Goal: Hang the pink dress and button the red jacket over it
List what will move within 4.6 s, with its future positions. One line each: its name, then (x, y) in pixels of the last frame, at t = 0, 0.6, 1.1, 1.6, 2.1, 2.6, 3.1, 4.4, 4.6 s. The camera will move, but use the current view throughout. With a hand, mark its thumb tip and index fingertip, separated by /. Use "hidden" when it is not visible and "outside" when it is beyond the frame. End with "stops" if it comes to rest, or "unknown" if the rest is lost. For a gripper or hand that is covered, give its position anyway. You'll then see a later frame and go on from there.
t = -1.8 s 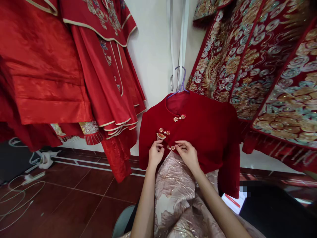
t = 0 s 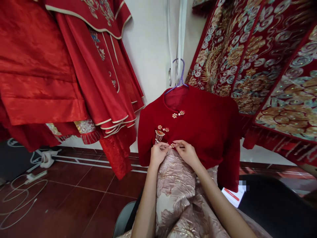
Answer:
red velvet jacket: (190, 128) (191, 129) (192, 128) (195, 129) (197, 130) (209, 132) (208, 130) (199, 101) (200, 101)
pink brocade dress: (181, 192) (181, 192) (181, 192) (181, 192) (181, 192) (181, 192) (181, 192) (184, 176) (185, 176)
left hand: (171, 147)/(169, 146) (169, 147)/(169, 146) (164, 133)/(164, 132) (165, 130)/(165, 129) (169, 126)/(171, 127) (181, 115)/(181, 115) (181, 113)/(181, 114) (160, 109)/(148, 104) (157, 108)/(149, 104)
right hand: (176, 146)/(174, 143) (174, 147)/(172, 143) (177, 147)/(176, 147) (181, 147)/(181, 146) (184, 149)/(183, 148) (200, 143)/(198, 140) (200, 137)/(200, 134) (209, 104)/(219, 98) (211, 103)/(220, 98)

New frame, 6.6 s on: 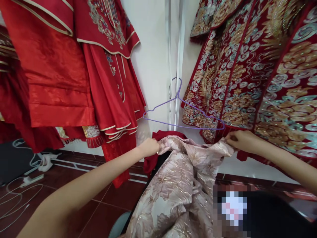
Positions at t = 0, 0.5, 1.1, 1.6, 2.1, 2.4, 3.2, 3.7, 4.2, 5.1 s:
pink brocade dress: (182, 188) (181, 183) (180, 187) (179, 187) (180, 188) (181, 185) (179, 182) (180, 181) (179, 184) (182, 178)
left hand: (158, 147)/(157, 148) (169, 135)/(168, 134) (167, 134)/(166, 134) (167, 135)/(167, 135) (166, 133)/(166, 134) (173, 134)/(172, 137) (141, 124)/(142, 126) (142, 122)/(144, 122) (141, 123)/(142, 123) (149, 123)/(152, 120)
right hand: (226, 141)/(228, 146) (228, 135)/(226, 139) (239, 128)/(238, 127) (228, 120)/(227, 119) (247, 127)/(244, 126) (222, 113)/(220, 111) (209, 110)/(210, 113) (209, 110)/(209, 114) (208, 111)/(211, 114) (221, 113)/(211, 119)

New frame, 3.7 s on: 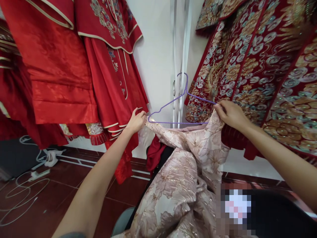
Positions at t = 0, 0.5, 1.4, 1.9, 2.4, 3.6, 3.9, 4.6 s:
red velvet jacket: (155, 152) (155, 152) (155, 152) (156, 148) (154, 144) (191, 115) (188, 117) (196, 117)
left hand: (146, 119)/(147, 119) (144, 121)/(145, 121) (152, 120)/(154, 117) (156, 134)/(158, 131) (149, 124)/(150, 124) (145, 116)/(144, 114) (152, 120)/(151, 120) (173, 120)/(173, 122)
right hand: (215, 107)/(215, 111) (214, 107)/(218, 111) (228, 110)/(217, 116) unknown

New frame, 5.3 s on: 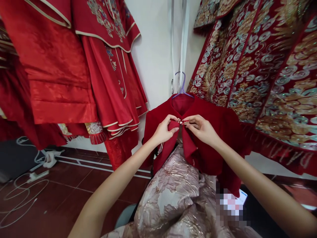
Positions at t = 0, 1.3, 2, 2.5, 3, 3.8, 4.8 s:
left hand: (178, 128)/(178, 121) (182, 124)/(182, 122) (183, 125)/(183, 121) (176, 132)/(184, 131) (180, 135)/(190, 131) (158, 133)/(159, 130) (167, 132)/(166, 130)
right hand: (186, 124)/(184, 121) (185, 121)/(184, 117) (187, 129)/(191, 119) (185, 144)/(185, 142) (186, 145)/(191, 139) (187, 147)/(183, 140) (171, 131)/(167, 128)

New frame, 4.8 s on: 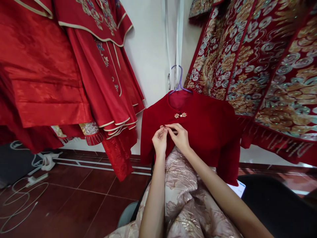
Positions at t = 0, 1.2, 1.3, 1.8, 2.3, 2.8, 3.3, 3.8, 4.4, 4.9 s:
left hand: (166, 130)/(164, 128) (178, 154)/(173, 147) (178, 153)/(173, 147) (171, 146)/(171, 144) (171, 148)/(172, 144) (173, 149)/(173, 146) (172, 147)/(171, 146) (174, 147)/(173, 145) (173, 150)/(173, 148) (149, 142)/(151, 140)
right hand: (169, 128)/(165, 126) (182, 152)/(182, 148) (182, 152)/(183, 149) (181, 147)/(178, 144) (179, 148)/(176, 140) (176, 145)/(172, 139) (177, 146)/(173, 139) (176, 146)/(172, 140) (175, 148)/(170, 144) (189, 138)/(186, 139)

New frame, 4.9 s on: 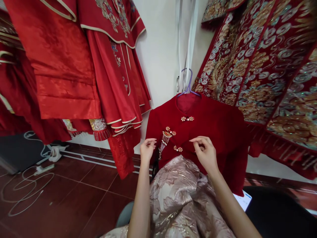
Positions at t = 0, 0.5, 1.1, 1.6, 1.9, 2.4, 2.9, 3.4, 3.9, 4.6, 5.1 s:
red velvet jacket: (197, 134) (198, 134) (199, 135) (198, 133) (200, 134) (199, 133) (200, 134) (200, 135) (199, 135) (194, 111) (195, 112)
pink brocade dress: (181, 197) (181, 197) (181, 197) (181, 197) (181, 197) (181, 197) (181, 197) (181, 197) (181, 197) (183, 188) (185, 181)
left hand: (154, 142)/(156, 140) (176, 153)/(179, 150) (181, 152)/(179, 150) (182, 152)/(181, 151) (173, 138)/(174, 138) (170, 132)/(171, 132) (177, 130)/(178, 131) (190, 122)/(189, 120) (192, 118)/(189, 120) (172, 117)/(163, 110) (166, 106)/(160, 110)
right hand: (195, 142)/(191, 142) (183, 158)/(183, 156) (185, 151)/(183, 148) (185, 154)/(184, 150) (190, 153)/(189, 152) (192, 153)/(191, 152) (193, 153)/(192, 152) (216, 150)/(211, 146) (221, 124)/(220, 120) (206, 120)/(222, 111) (215, 112)/(227, 109)

